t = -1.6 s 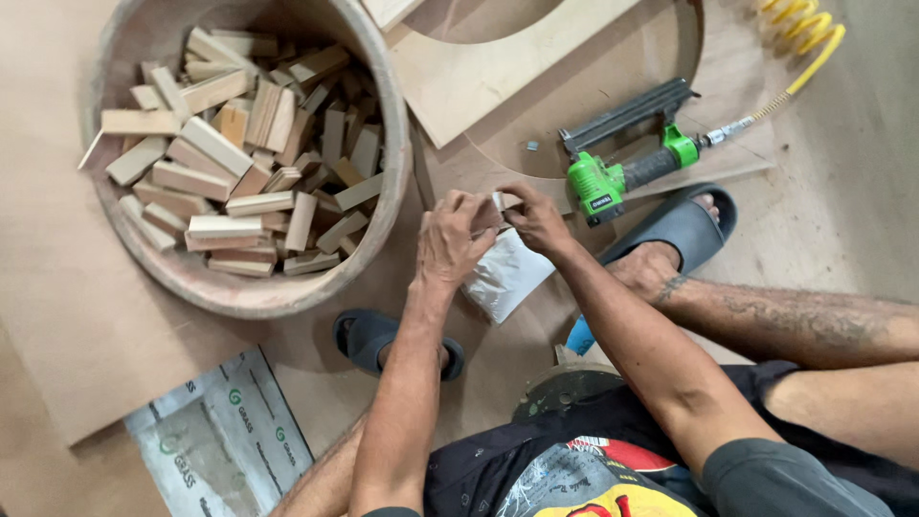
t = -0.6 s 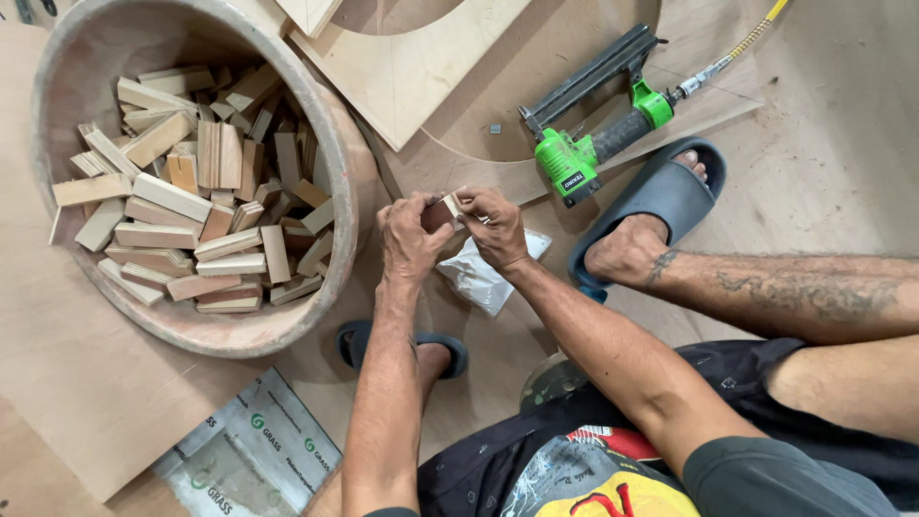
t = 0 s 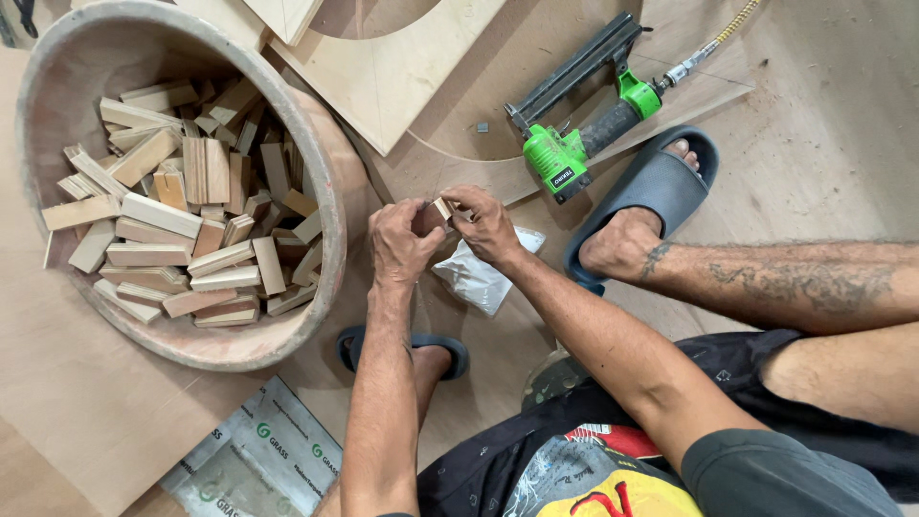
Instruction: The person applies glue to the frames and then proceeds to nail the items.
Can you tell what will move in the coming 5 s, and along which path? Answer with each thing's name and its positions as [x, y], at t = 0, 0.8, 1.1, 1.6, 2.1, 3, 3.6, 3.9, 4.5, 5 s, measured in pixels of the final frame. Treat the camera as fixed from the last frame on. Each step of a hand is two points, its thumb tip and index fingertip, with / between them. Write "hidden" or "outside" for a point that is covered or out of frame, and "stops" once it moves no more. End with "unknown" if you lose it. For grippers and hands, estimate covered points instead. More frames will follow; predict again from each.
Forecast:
green pneumatic nail gun: [583, 115] [583, 115] [583, 115] [583, 115] [583, 115] [583, 115] [583, 115] [586, 116] [446, 184] [432, 191]
small plywood block: [432, 215] [435, 215] [436, 215] [437, 214] [441, 207] [439, 213] [441, 212] [445, 213] [452, 198] hidden
left hand: [440, 231]/[428, 206] [442, 229]/[430, 205] [445, 229]/[432, 205] [446, 227]/[430, 201] [445, 224]/[431, 200] [447, 227]/[434, 203] [447, 221]/[436, 201] [447, 220]/[439, 205] [461, 214]/[447, 201] [466, 197]/[451, 193]
right hand: [449, 217]/[436, 194] [450, 217]/[435, 194] [448, 218]/[436, 194] [450, 215]/[437, 193] [460, 228]/[449, 215] [439, 228]/[439, 203] [570, 145]/[550, 104] [609, 143]/[561, 109] [490, 204]/[508, 183] [470, 212]/[490, 185]

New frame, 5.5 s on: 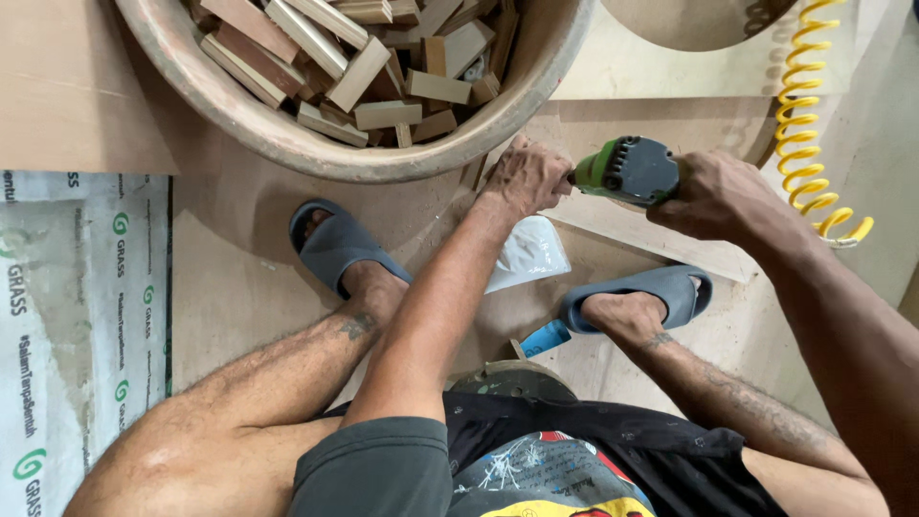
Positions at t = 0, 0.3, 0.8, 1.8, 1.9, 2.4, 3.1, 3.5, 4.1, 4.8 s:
green pneumatic nail gun: [633, 171] [628, 176] [667, 187] [664, 208] stops
small plywood block: hidden hidden [564, 179] [532, 174] [533, 168] [577, 162] [610, 230] [623, 235] [631, 234] hidden
small plywood block: hidden hidden hidden hidden [552, 194] [566, 193] [631, 197] [651, 205] [655, 208] [571, 197]
small reddish plywood block: hidden hidden hidden hidden hidden [571, 163] [593, 181] [609, 186] [618, 188] [564, 185]
left hand: [561, 192]/[560, 179] [557, 187]/[554, 183] [549, 191]/[555, 180] [427, 290]/[405, 273] [422, 283]/[404, 264] [596, 192]/[564, 127] [610, 206]/[606, 170] [625, 210]/[619, 173] [632, 212]/[631, 174] [564, 198]/[573, 168]
right hand: [658, 211]/[676, 201] [656, 217]/[676, 208] [692, 226]/[687, 185] [551, 187]/[558, 169] [543, 191]/[557, 175] [522, 206]/[570, 179] [618, 213]/[629, 187] [635, 219]/[651, 193] [638, 220]/[659, 196] [559, 189]/[568, 179]

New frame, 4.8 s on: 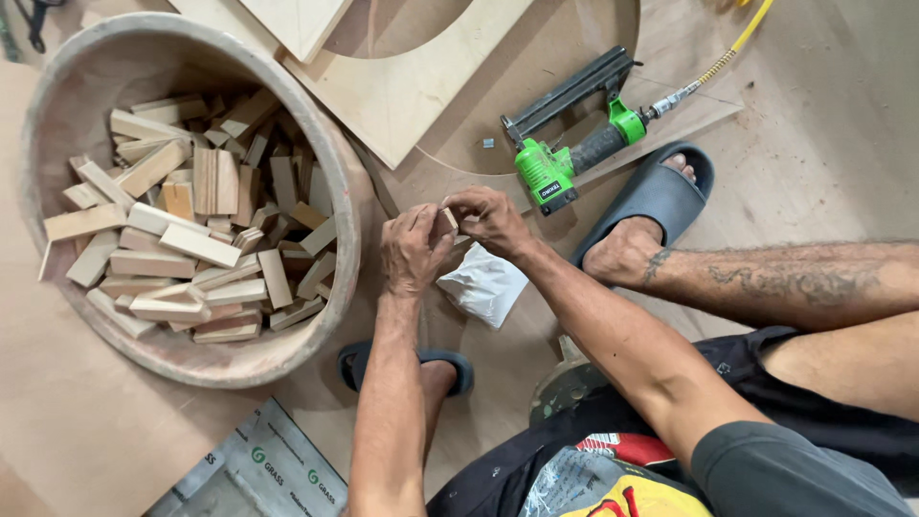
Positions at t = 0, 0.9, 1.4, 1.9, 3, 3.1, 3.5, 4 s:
green pneumatic nail gun: [573, 135] [573, 135] [573, 135] [580, 137] [461, 186] [464, 182] [469, 186] [499, 167]
small reddish plywood block: [444, 224] [451, 215] [454, 212] [453, 216] hidden hidden hidden [463, 203]
left hand: [454, 233]/[438, 207] [456, 228]/[444, 203] [458, 227]/[445, 203] [461, 228]/[448, 204] [470, 209]/[458, 203] stops
right hand: [448, 225]/[444, 216] [458, 227]/[450, 200] [472, 230]/[465, 212] [592, 169]/[558, 131] [493, 215]/[506, 202] [493, 211]/[503, 194] [500, 216]/[512, 194] [532, 195]/[538, 174]

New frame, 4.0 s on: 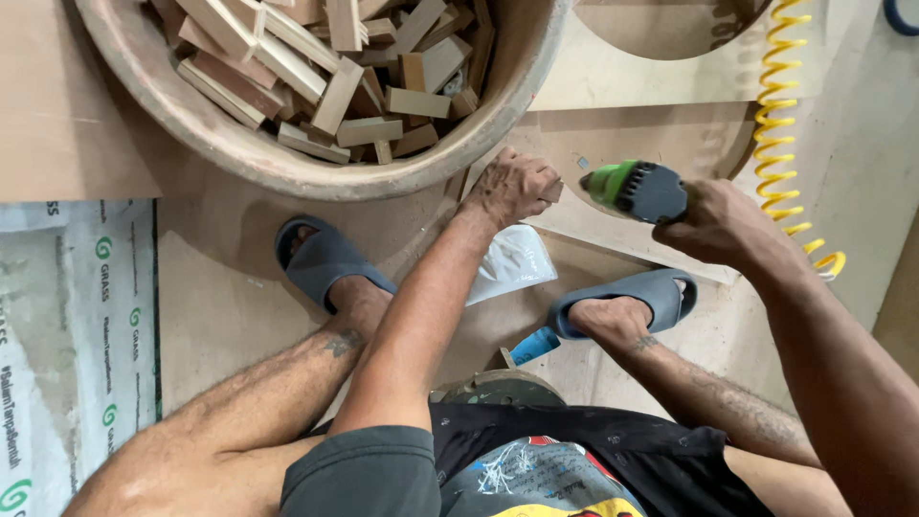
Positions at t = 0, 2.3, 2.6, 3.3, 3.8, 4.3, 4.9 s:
green pneumatic nail gun: [640, 192] [649, 214] [649, 209] [652, 217] stops
white plastic glue bag: [513, 263] [513, 263] [513, 263] [513, 263] [505, 293] [504, 298] [612, 328]
right hand: [668, 235]/[682, 224] [663, 227]/[682, 205] [661, 230]/[680, 208] [467, 265]/[485, 222] [460, 291]/[473, 279] [479, 273]/[495, 268] [597, 270]/[601, 281]

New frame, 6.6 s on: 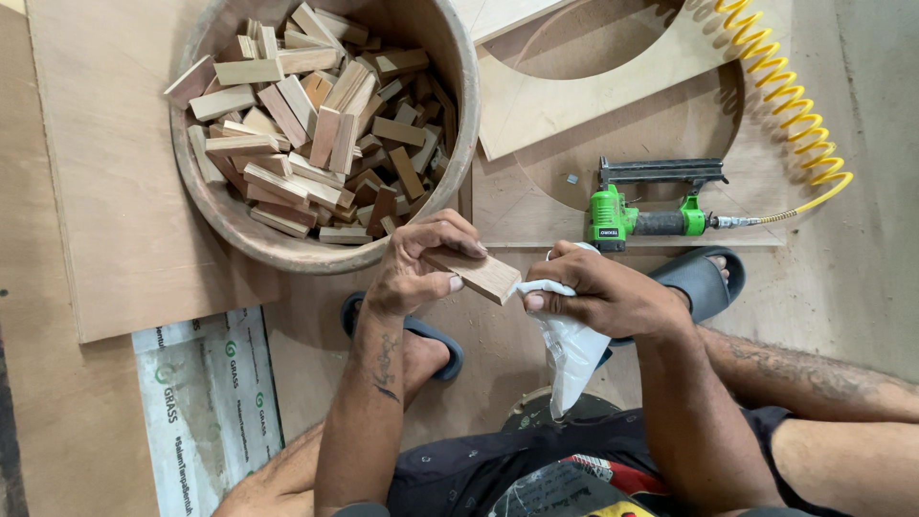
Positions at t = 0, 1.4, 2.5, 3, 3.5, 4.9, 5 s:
white plastic glue bag: [572, 345] [528, 305] stops
small pinkish plywood block: [475, 270] [450, 163] [539, 174] [551, 202] [542, 230] [545, 242] [544, 242]
small pale plywood block: hidden [389, 179] [465, 224] [468, 220] [469, 228] [476, 248] [476, 248]
left hand: [464, 287]/[480, 254] [436, 200]/[426, 185] [461, 214]/[464, 206] [460, 216]/[471, 181] [488, 255]/[476, 210] [510, 271]/[492, 230] [509, 270]/[492, 228]
right hand: [519, 300]/[552, 314] [502, 203]/[495, 172] [538, 220]/[554, 237] [554, 216]/[550, 182] [537, 255]/[539, 221] [536, 262]/[543, 238] [536, 262]/[543, 238]

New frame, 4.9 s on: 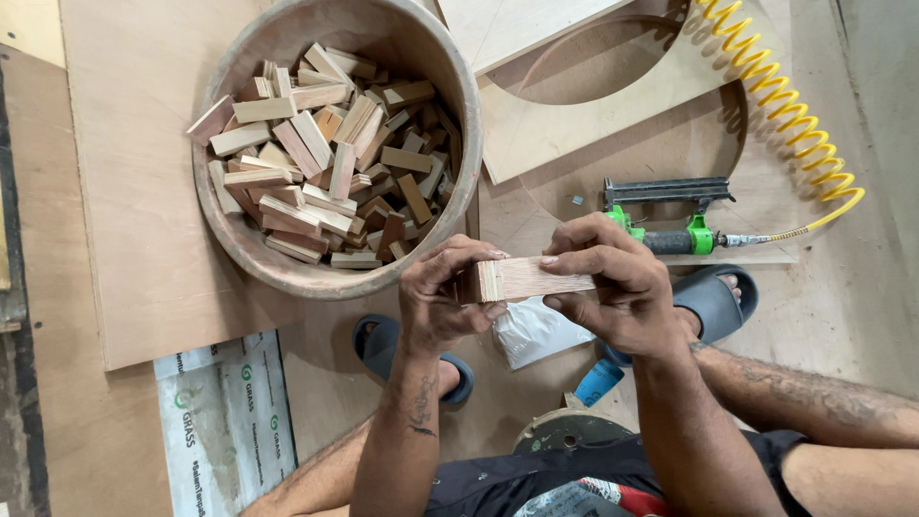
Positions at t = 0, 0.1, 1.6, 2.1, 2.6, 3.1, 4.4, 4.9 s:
small pinkish plywood block: [546, 276] [545, 276] [544, 247] stops
small pale plywood block: [480, 281] [480, 281] [530, 238] [529, 244] stops
left hand: [513, 303]/[495, 263] [512, 302]/[495, 262] [534, 248]/[531, 226] [531, 255]/[530, 233] stops
right hand: [537, 295]/[544, 272] [537, 295]/[544, 272] [538, 250]/[533, 226] [534, 254]/[530, 235] [533, 254]/[530, 236] [538, 260]/[541, 235] [534, 256]/[530, 233] [536, 259]/[531, 231]

